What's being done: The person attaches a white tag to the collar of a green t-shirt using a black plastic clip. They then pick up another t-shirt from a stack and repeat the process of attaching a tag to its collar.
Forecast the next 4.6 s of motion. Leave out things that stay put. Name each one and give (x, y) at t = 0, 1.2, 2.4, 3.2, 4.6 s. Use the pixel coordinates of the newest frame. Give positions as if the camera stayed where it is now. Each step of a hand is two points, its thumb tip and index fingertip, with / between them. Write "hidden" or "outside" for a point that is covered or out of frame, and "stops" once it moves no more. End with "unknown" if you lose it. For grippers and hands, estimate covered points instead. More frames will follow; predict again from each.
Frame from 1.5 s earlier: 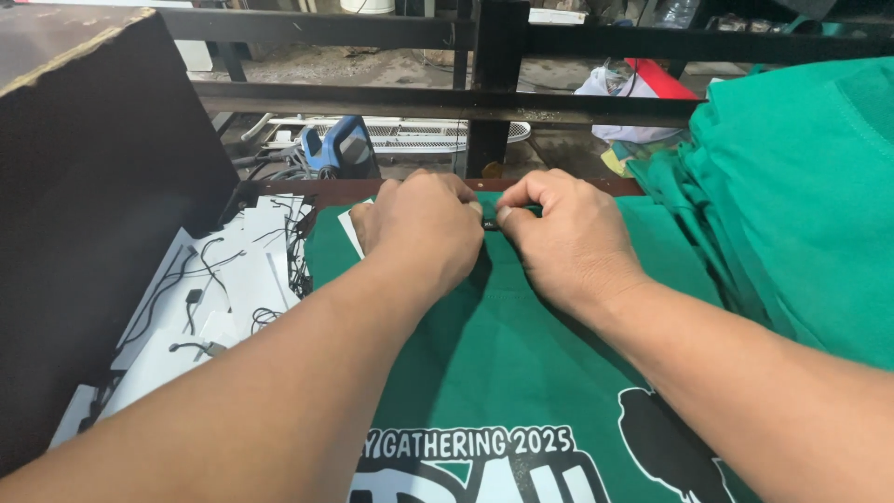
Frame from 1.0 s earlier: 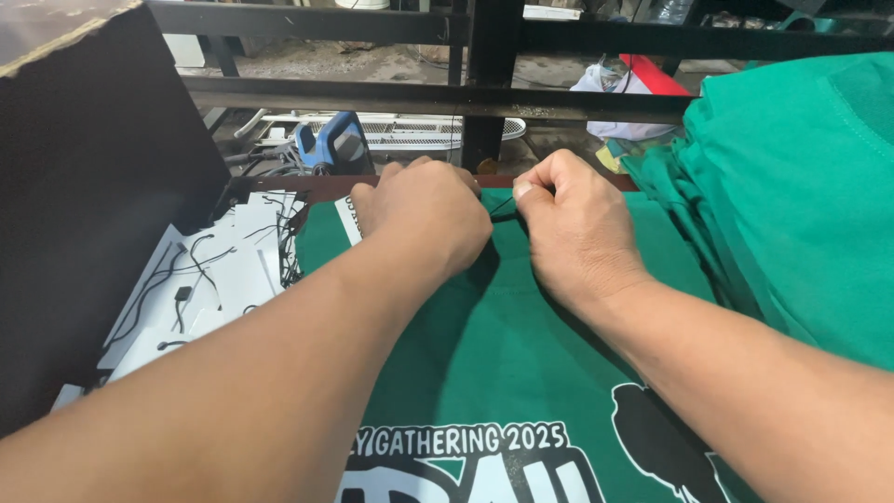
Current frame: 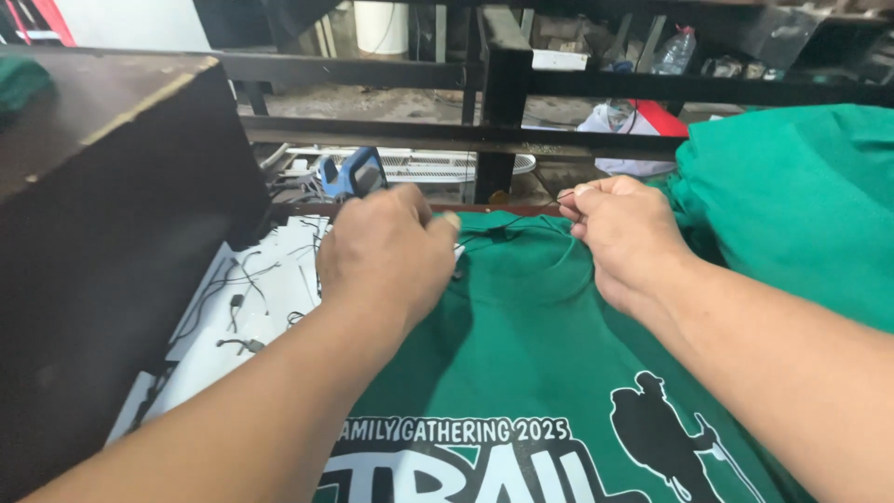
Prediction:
green printed t-shirt: (496, 405) (545, 414) (545, 414) (545, 414) (534, 462)
white hang tag with black string: (457, 253) (373, 274) (382, 277) (456, 276) (456, 276)
left hand: (436, 227)/(429, 232) (475, 227)/(470, 223) (525, 264)/(483, 225) (559, 362)/(523, 314) (703, 481)/(658, 364)
right hand: (580, 191)/(572, 192) (555, 250)/(545, 210) (558, 256)/(543, 247) (599, 278)/(584, 250) (670, 367)/(633, 364)

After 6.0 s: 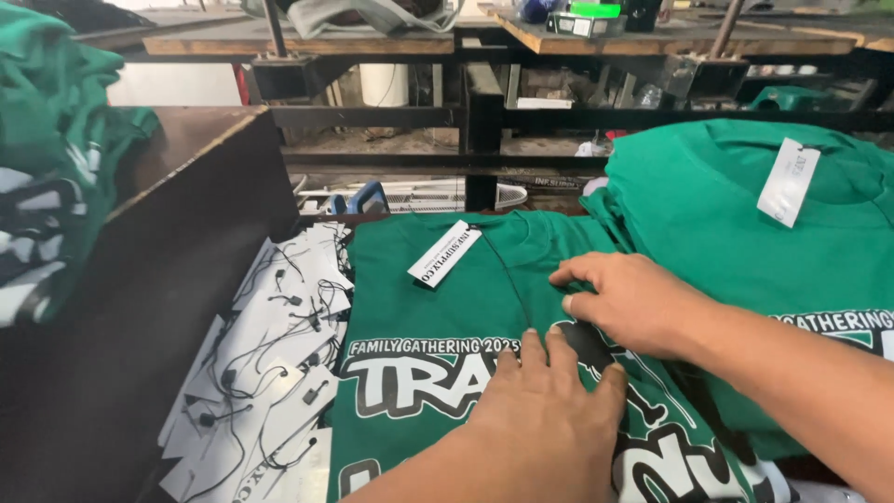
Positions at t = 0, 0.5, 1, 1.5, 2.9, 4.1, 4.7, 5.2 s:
green printed t-shirt: (496, 342) (503, 340) (496, 340) (477, 342) (482, 335) (471, 338) stops
left hand: (622, 477)/(610, 370) (615, 431)/(572, 371) (569, 407)/(550, 401) (574, 427)/(539, 341) (547, 342)/(540, 369) (558, 352)/(547, 356) (565, 375)/(556, 355) (565, 376)/(561, 365)
right hand: (572, 301)/(555, 281) (585, 282)/(569, 268) (608, 257)/(597, 246) (609, 256)/(597, 247) (606, 229)/(594, 246) (588, 234)/(582, 235) (577, 237)/(573, 230) (565, 235)/(569, 210)

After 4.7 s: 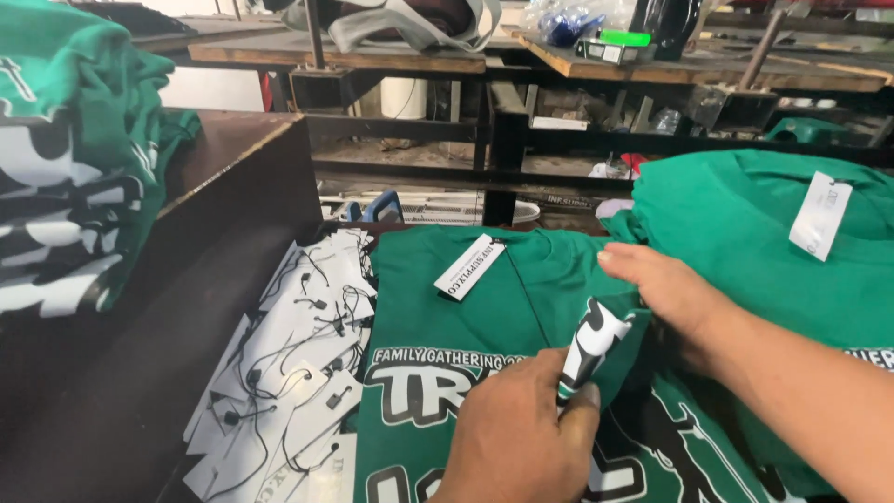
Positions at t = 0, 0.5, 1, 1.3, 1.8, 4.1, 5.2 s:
green printed t-shirt: (496, 352) (497, 357) (497, 359) (508, 357) (518, 357) (890, 324) (631, 239)
white hang tag with black string: (468, 267) (468, 267) (468, 267) (468, 267) (468, 267) (820, 178) (837, 176)
left hand: (588, 396)/(578, 375) (590, 397)/(584, 386) (614, 432)/(589, 376) (617, 444)/(591, 402) (610, 450)/(596, 417) (786, 228)/(708, 218) (532, 274)/(504, 265)
right hand: (602, 257)/(596, 250) (587, 254)/(591, 229) (572, 257)/(567, 233) (574, 266)/(567, 230) (571, 253)/(564, 219) outside (721, 235)/(722, 196)

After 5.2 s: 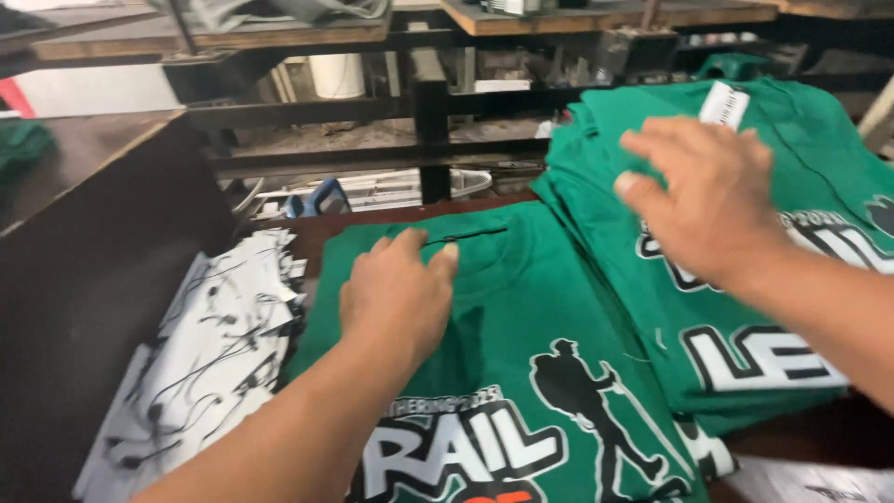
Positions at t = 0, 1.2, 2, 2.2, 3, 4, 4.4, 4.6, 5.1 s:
left hand: (446, 248)/(424, 241) (209, 321)/(218, 304) (219, 333)/(191, 341) (220, 331)/(195, 328) (235, 305)/(229, 301) (226, 294)/(221, 274) (208, 324)/(216, 284) (231, 309)/(222, 294) (223, 300)/(211, 267)
right hand: (626, 182)/(625, 142) (370, 309)/(356, 288) (371, 306)/(358, 290) (370, 305)/(359, 291) (366, 311)/(356, 287) (286, 300)/(274, 271) (267, 311)/(260, 279) (267, 319)/(249, 305) (275, 329)/(235, 282)

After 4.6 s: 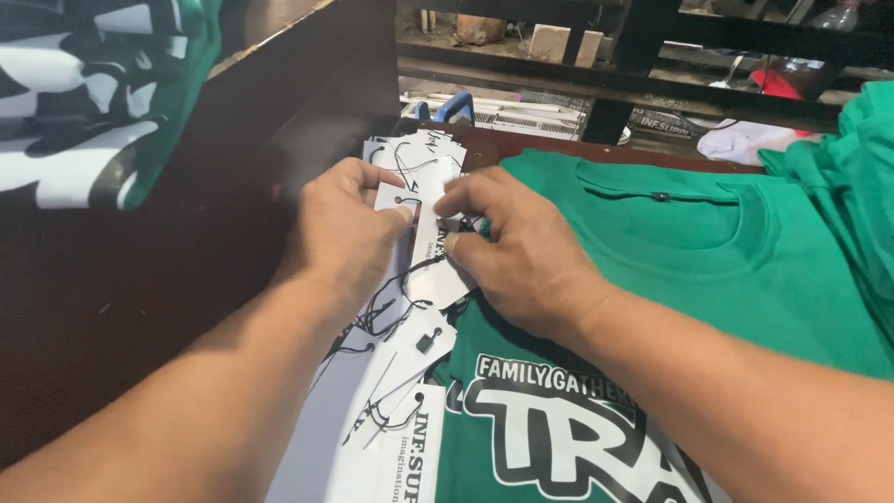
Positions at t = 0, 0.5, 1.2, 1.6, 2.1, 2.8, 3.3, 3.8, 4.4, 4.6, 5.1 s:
white hang tag with black string: hidden hidden hidden hidden (416, 202) (444, 186) (463, 176) (433, 208) (436, 181) (483, 193) (553, 200)
left hand: (408, 215)/(402, 194) (403, 202)/(396, 161) (351, 169)/(364, 150) (355, 166)/(377, 181) (437, 208)/(386, 198) (437, 192)/(452, 194) (460, 195)/(471, 163) (475, 169)/(486, 172) (448, 111)/(470, 117) (479, 137)/(496, 154) (653, 282)/(624, 183)
right hand: (455, 239)/(437, 217) (456, 252)/(423, 186) (391, 406)/(407, 286) (387, 359)/(411, 258) (480, 215)/(487, 199) (477, 249)/(442, 207) (495, 232)/(463, 212) (509, 225)/(498, 156) (532, 177)/(531, 188) (624, 187)/(621, 206) (696, 226)/(684, 250)

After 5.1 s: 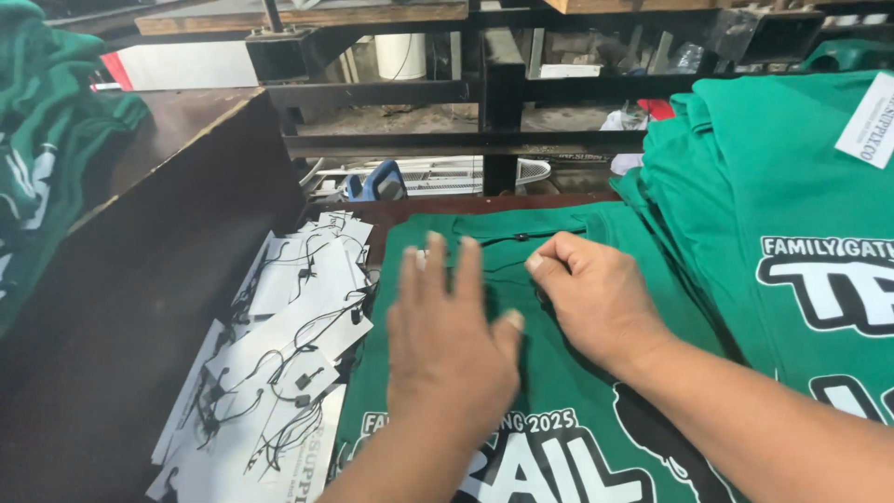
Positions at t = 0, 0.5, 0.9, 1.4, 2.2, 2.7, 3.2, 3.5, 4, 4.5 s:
white hang tag with black string: (418, 261) (420, 294) (420, 292) (399, 295) (399, 314) (399, 310) (400, 300) (402, 293) stops
left hand: (510, 314)/(468, 238) (506, 307)/(517, 241) (509, 305)/(507, 271) (470, 286)/(473, 291) (511, 274)/(518, 269) (511, 271)/(522, 269) (513, 261)/(521, 266) (506, 233)/(504, 235) (498, 238)/(499, 244) (495, 237)/(500, 244)
right hand: (536, 260)/(535, 280) (528, 274)/(538, 296) (519, 273)/(516, 290) (534, 263)/(530, 278) (526, 262)/(531, 288) (536, 267)/(529, 280) (532, 255)/(536, 269) (550, 247)/(546, 235) (541, 255)/(537, 245) (540, 258)/(535, 247)

